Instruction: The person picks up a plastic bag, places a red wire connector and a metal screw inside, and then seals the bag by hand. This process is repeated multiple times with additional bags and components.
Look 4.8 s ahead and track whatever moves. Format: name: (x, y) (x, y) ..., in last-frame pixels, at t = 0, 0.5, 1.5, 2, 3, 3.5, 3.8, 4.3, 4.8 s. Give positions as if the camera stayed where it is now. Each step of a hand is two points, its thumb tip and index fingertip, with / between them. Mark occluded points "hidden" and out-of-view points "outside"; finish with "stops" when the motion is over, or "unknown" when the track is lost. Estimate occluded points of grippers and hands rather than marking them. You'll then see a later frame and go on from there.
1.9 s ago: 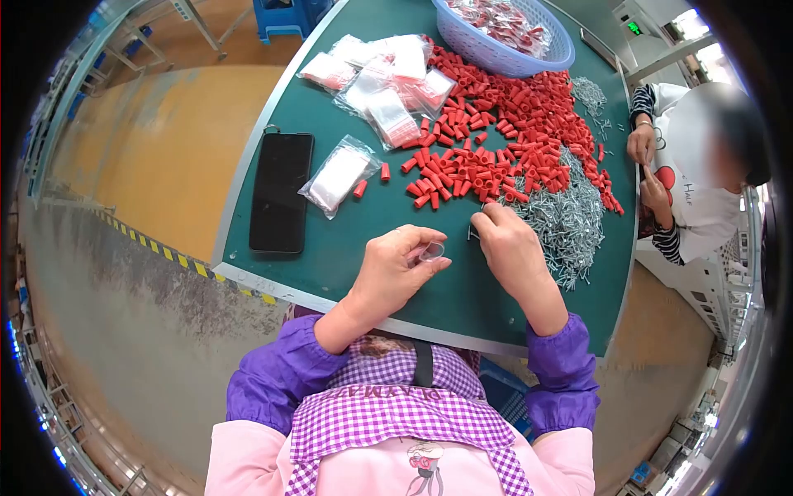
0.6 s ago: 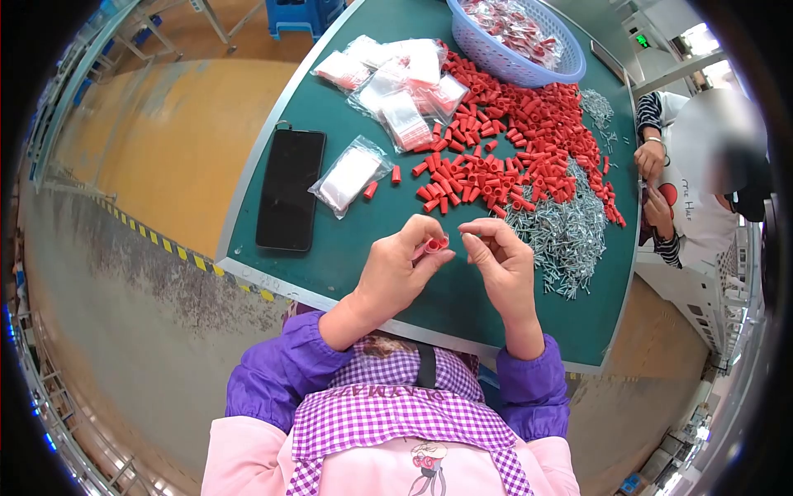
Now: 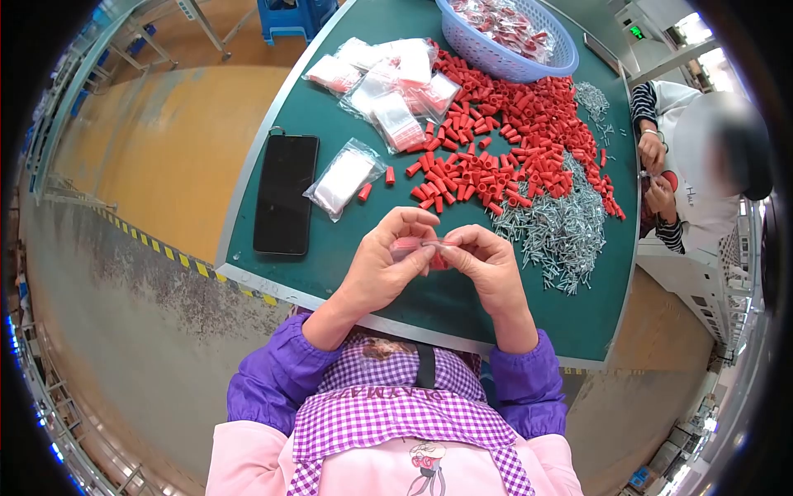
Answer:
small clear zip bag: hidden hidden hidden (416, 221) (435, 266) (437, 266) (437, 269) (433, 257) (431, 248)
small stack of empty clear bags: (404, 248) (399, 247) (389, 239) (395, 245) hidden hidden hidden hidden hidden
few metal screws: hidden hidden hidden hidden (477, 240) (477, 240) (477, 235) (471, 235) (439, 238)
left hand: (438, 247)/(438, 225) (435, 243)/(434, 237) (374, 194)/(395, 185) (375, 194)/(405, 186) (439, 249)/(445, 245) (447, 261)/(445, 255) (443, 263)/(441, 260) (447, 258)/(440, 250) (441, 246)/(443, 235)
right hand: (449, 248)/(444, 242) (453, 243)/(452, 236) (434, 173)/(435, 175) (428, 216)/(420, 222) (438, 267)/(433, 273) (486, 249)/(489, 234) (480, 242)/(486, 239) (475, 235)/(483, 234) (445, 246)/(445, 236)

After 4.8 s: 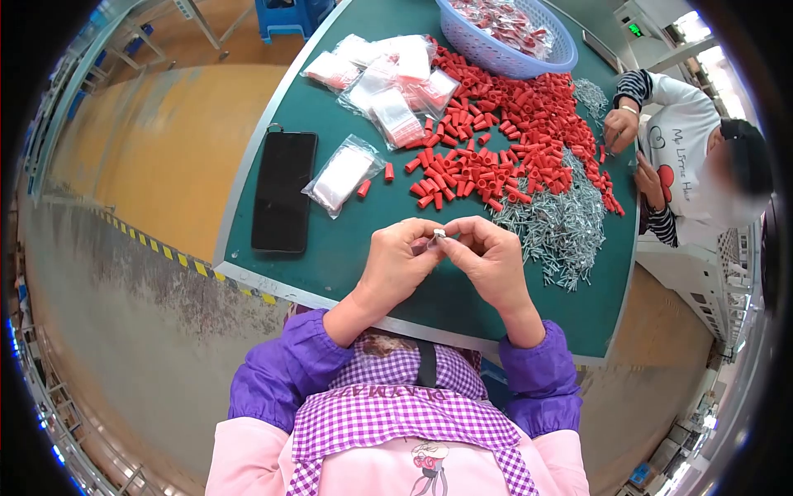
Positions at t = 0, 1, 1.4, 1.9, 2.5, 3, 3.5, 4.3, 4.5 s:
small clear zip bag: (431, 244) (412, 239) (417, 237) (419, 241) (425, 245) (430, 246) (433, 249) (443, 251) (447, 240)
few red wire connectors: hidden (447, 215) (449, 242) (432, 251) (434, 240) (433, 243) (437, 247) (445, 256) (448, 245)
left hand: (441, 242)/(443, 231) (430, 246)/(425, 226) (429, 242)/(422, 222) (423, 241)/(427, 223) (441, 245)/(439, 226) (439, 247)/(440, 230) (442, 245)/(442, 227) (438, 248)/(436, 242) (442, 242)/(439, 230)
right hand: (445, 242)/(445, 232) (446, 219)/(447, 211) (450, 233)/(445, 222) (432, 236)/(432, 227) (441, 241)/(452, 233) (443, 247)/(447, 238) (452, 241)/(449, 235) (463, 234)/(463, 235) (459, 232)/(460, 235)

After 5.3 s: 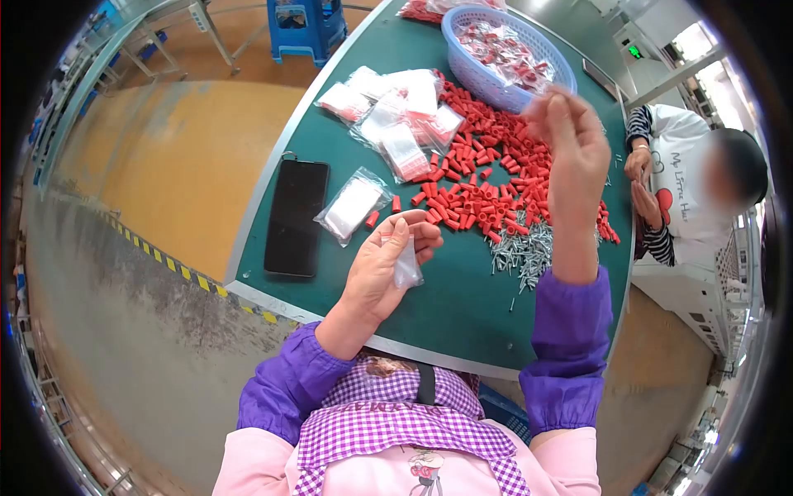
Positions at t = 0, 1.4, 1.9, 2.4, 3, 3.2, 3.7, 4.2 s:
small clear zip bag: hidden (441, 288) (446, 278) (450, 284) (451, 278) (457, 278) (448, 277) (434, 267)
small stack of empty clear bags: (408, 265) hidden hidden hidden (430, 280) (436, 280) (427, 281) (414, 272)
few metal screws: hidden hidden hidden (502, 261) (515, 256) (481, 273) hidden hidden
left hand: (402, 219)/(421, 214) (448, 272)/(455, 271) (452, 280)/(444, 283) (450, 286)/(444, 283) (461, 287)/(458, 271) (466, 286)/(461, 272) (459, 286)/(453, 273) (445, 275)/(440, 260)
right hand: (559, 100)/(547, 96) (440, 293)/(436, 294) (502, 273)/(506, 267) (504, 264)/(509, 263) (509, 262)/(511, 257) (480, 279)/(484, 266) (469, 246)/(473, 230) (461, 235)/(460, 222)

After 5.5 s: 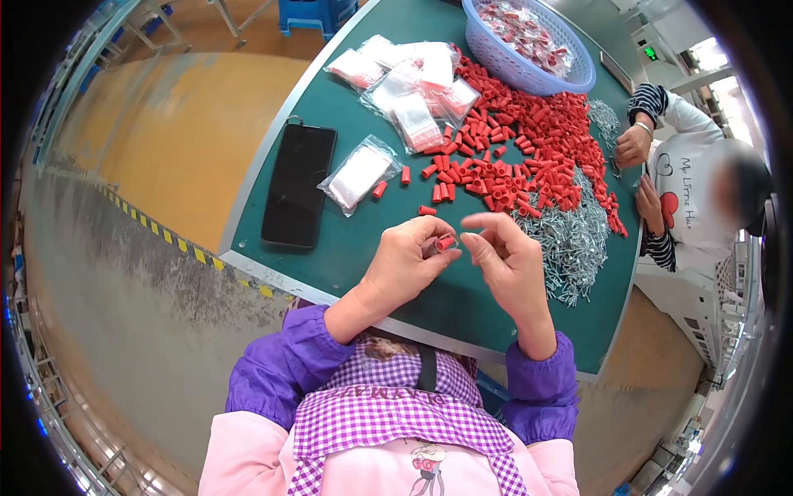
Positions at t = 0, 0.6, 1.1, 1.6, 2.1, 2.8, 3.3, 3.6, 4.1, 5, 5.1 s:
small clear zip bag: (444, 244) (456, 242) (459, 250) (466, 246) (459, 249) hidden hidden hidden hidden hidden hidden
small clear zip bag: hidden hidden hidden hidden hidden hidden (450, 230) (451, 255) (458, 280) (458, 272) (460, 268)
small stack of empty clear bags: hidden hidden (424, 244) (423, 247) (423, 244) (412, 239) (413, 263) hidden hidden (435, 269) (436, 268)
few red wire connectors: (446, 243) (472, 244) (460, 252) (465, 250) (459, 256) hidden hidden hidden hidden hidden hidden
left hand: (452, 253)/(447, 236) (460, 256)/(460, 237) (455, 246)/(458, 226) (457, 249)/(455, 241) (457, 245)/(458, 238) (403, 192)/(430, 186) (425, 207)/(446, 211) (450, 235)/(457, 237) (463, 269)/(461, 269) (469, 278)/(463, 270) (470, 276)/(468, 265)
right hand: (465, 244)/(467, 222) (481, 235)/(473, 233) (471, 248)/(470, 243) (481, 239)/(480, 240) (468, 240)/(470, 245) (418, 224)/(417, 221) (462, 228)/(455, 235) (459, 248)/(453, 254) (469, 280)/(466, 282) (520, 254)/(527, 256) (521, 254)/(526, 258)

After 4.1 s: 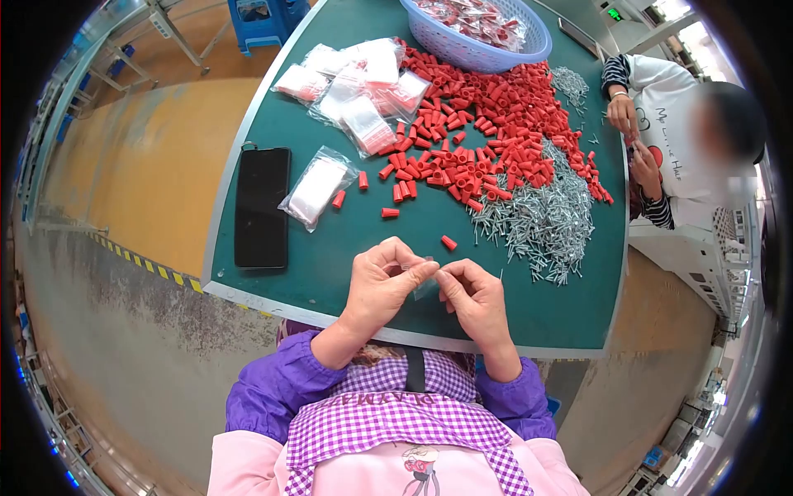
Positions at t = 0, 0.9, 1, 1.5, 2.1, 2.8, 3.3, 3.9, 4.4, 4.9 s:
small clear zip bag: (428, 278) (426, 270) (427, 266) (425, 262) (418, 264) (385, 253) (382, 248) (387, 247) (387, 245) (392, 249)
small stack of empty clear bags: hidden (402, 271) (402, 269) (403, 267) (396, 267) (364, 258) hidden hidden (370, 252) (373, 256)
few red wire connectors: (449, 243) (449, 243) (449, 243) (449, 243) (446, 243) (378, 217) (380, 246) (388, 242) (390, 243) (393, 246)
few metal screws: hidden (495, 238) (495, 237) (478, 238) hidden hidden hidden hidden hidden hidden
left hand: (430, 267)/(428, 267) (438, 274)/(431, 268) (439, 273)/(435, 261) (438, 269)/(433, 256) (429, 266)/(427, 249) (395, 251)/(391, 246) (392, 244)/(388, 236) (397, 248)/(395, 232) (397, 246)/(389, 212) (398, 249)/(392, 221)
right hand: (440, 276)/(438, 278) (496, 240)/(504, 240) (496, 240)/(503, 243) (474, 248)/(477, 240) (456, 250)/(462, 236) (392, 227)/(382, 211) (400, 248)/(391, 235) (404, 245)/(403, 231) (396, 232)/(401, 232) (400, 230)/(398, 228)

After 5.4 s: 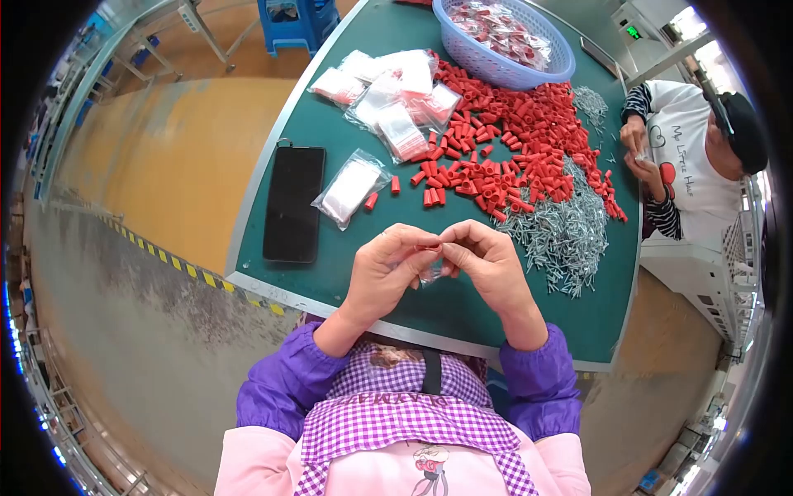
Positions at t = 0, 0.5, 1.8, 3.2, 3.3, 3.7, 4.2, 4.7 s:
small clear zip bag: (432, 267) (433, 273) (442, 301) (446, 274) (446, 273) (447, 271) (447, 275) hidden
small stack of empty clear bags: hidden hidden hidden (403, 271) (401, 269) (407, 267) (413, 265) (405, 249)
few red wire connectors: (437, 260) (435, 267) (441, 299) (447, 276) (447, 276) (447, 275) (446, 279) hidden
left hand: (430, 256)/(436, 240) (434, 258)/(437, 257) (441, 285)/(442, 253) (433, 271)/(437, 263) (435, 269)/(437, 262) (438, 265)/(439, 266) (444, 266)/(444, 262) (393, 208)/(412, 201)
right hand: (446, 244)/(438, 242) (453, 244)/(450, 241) (491, 242)/(488, 241) (458, 271)/(460, 272) (459, 271)/(459, 271) (459, 269)/(459, 265) (456, 265)/(457, 264) (500, 123)/(494, 118)

